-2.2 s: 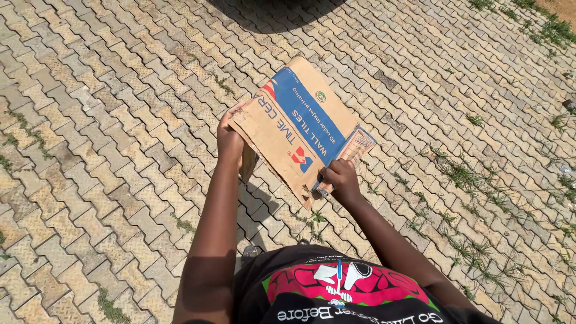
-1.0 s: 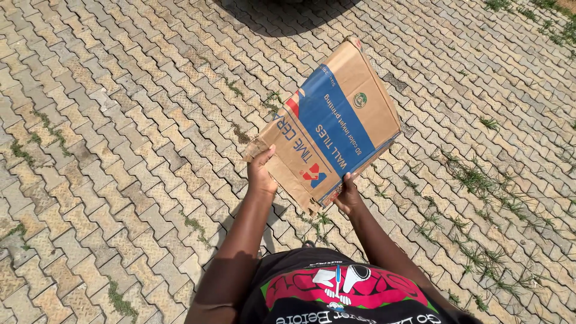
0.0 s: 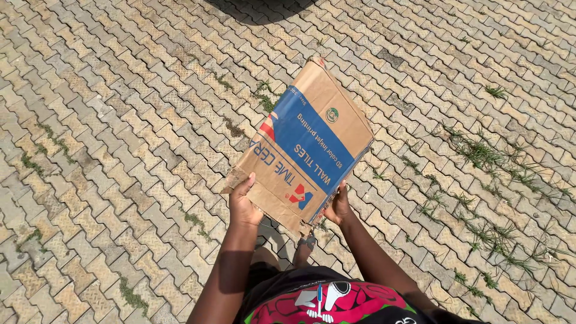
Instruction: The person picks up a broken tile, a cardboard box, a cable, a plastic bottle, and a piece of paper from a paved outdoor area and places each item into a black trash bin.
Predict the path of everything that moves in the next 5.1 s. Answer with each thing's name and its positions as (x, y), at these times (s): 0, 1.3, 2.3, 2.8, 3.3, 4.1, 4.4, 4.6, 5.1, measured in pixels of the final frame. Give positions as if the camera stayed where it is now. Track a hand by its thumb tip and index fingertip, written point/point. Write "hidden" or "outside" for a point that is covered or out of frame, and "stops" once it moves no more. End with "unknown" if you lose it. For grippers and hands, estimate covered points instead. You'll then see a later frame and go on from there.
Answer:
flattened cardboard tile box: (304, 146) (256, 262) outside outside outside outside outside outside outside
left hand: (249, 180)/(253, 171) (209, 290)/(193, 281) outside outside outside outside outside outside outside
right hand: (346, 178)/(321, 176) (310, 295)/(304, 272) outside outside outside outside outside outside outside

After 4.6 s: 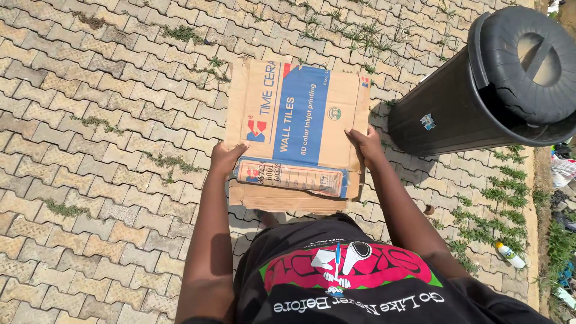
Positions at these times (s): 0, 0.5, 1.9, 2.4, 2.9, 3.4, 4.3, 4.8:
flattened cardboard tile box: (297, 131) (364, 143) (519, 153) (523, 143) (539, 140) (518, 135) (514, 127) (512, 124)
left hand: (248, 147)/(243, 145) (344, 148)/(333, 149) (522, 134)/(493, 118) (541, 129)/(508, 115) (522, 132)/(492, 116) (508, 126)/(474, 121) (520, 133)/(525, 128) (530, 138)/(530, 116)
right hand: (348, 131)/(357, 128) (429, 156)/(433, 144) outside outside outside outside/(574, 145) (569, 139)/(572, 137) (558, 140)/(557, 126)

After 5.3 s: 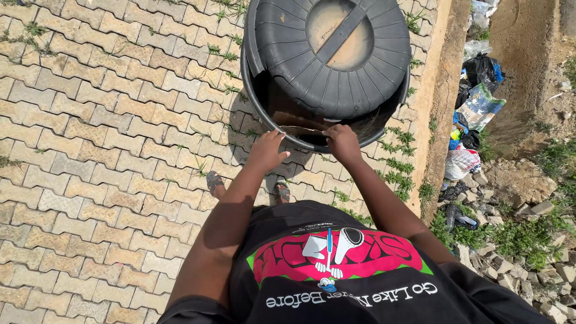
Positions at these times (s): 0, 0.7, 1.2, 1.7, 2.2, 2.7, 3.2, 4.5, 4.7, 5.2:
flattened cardboard tile box: (301, 124) (324, 130) (324, 130) (324, 130) hidden hidden hidden hidden hidden hidden
left hand: (288, 152)/(284, 135) (249, 120)/(273, 127) (175, 97)/(193, 109) (97, 65)/(122, 68) outside/(50, 0) outside outside outside outside outside
right hand: (328, 138)/(323, 133) (266, 147)/(267, 115) (153, 90)/(149, 63) (53, 45)/(88, 65) outside/(47, 6) outside outside outside outside outside

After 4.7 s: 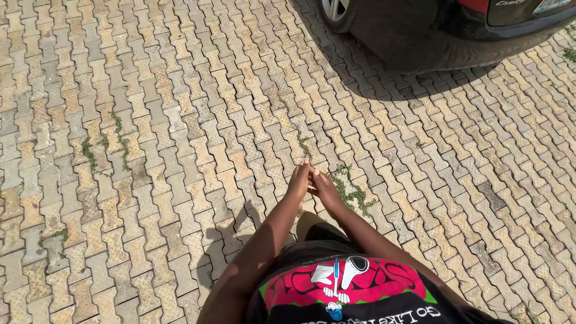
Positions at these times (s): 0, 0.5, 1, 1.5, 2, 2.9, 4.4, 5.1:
left hand: (307, 160)/(313, 169) (273, 60)/(270, 73) outside/(226, 9) outside outside outside outside outside
right hand: (316, 169)/(307, 167) (273, 63)/(270, 70) outside outside outside outside outside outside

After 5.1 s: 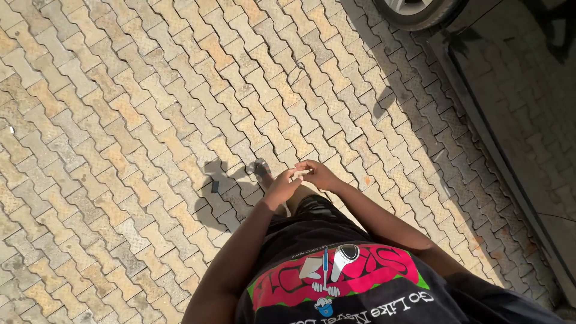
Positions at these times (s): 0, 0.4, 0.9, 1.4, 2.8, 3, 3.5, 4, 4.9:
small dark broken tile: (215, 186) (215, 186) (215, 186) (215, 186) (233, 146) (243, 119) (326, 113) (383, 217) outside
thin black cable: (298, 75) (298, 75) hidden hidden (244, 139) (253, 113) (326, 133) (381, 246) outside
left hand: (302, 179)/(296, 170) (286, 122)/(280, 118) (270, 86)/(267, 87) (267, 119)/(266, 122) (233, 146)/(227, 145) (242, 114)/(235, 116) (336, 115)/(334, 103) (402, 218)/(391, 215) outside
right hand: (301, 176)/(296, 165) (296, 114)/(297, 109) (305, 84)/(301, 79) (288, 100)/(288, 96) (245, 133)/(245, 134) (245, 116)/(248, 110) (318, 130)/(326, 130) (389, 242)/(390, 230) outside

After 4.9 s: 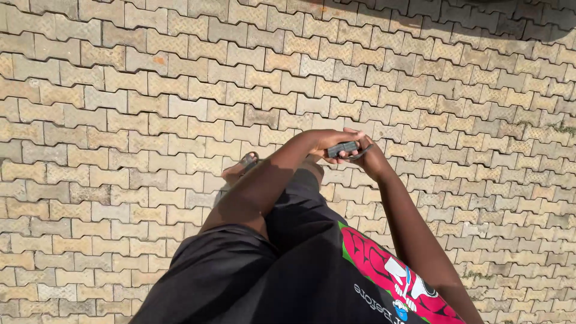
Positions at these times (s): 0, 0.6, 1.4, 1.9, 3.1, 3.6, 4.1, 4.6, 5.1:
small dark broken tile: (341, 148) (505, 198) outside outside outside outside outside outside outside
thin black cable: (362, 153) (539, 207) outside outside outside outside outside outside outside
left hand: (361, 132)/(355, 153) (566, 210)/(533, 211) outside outside outside outside outside outside outside
right hand: (357, 130)/(348, 131) (551, 191)/(525, 180) outside outside outside outside outside outside outside

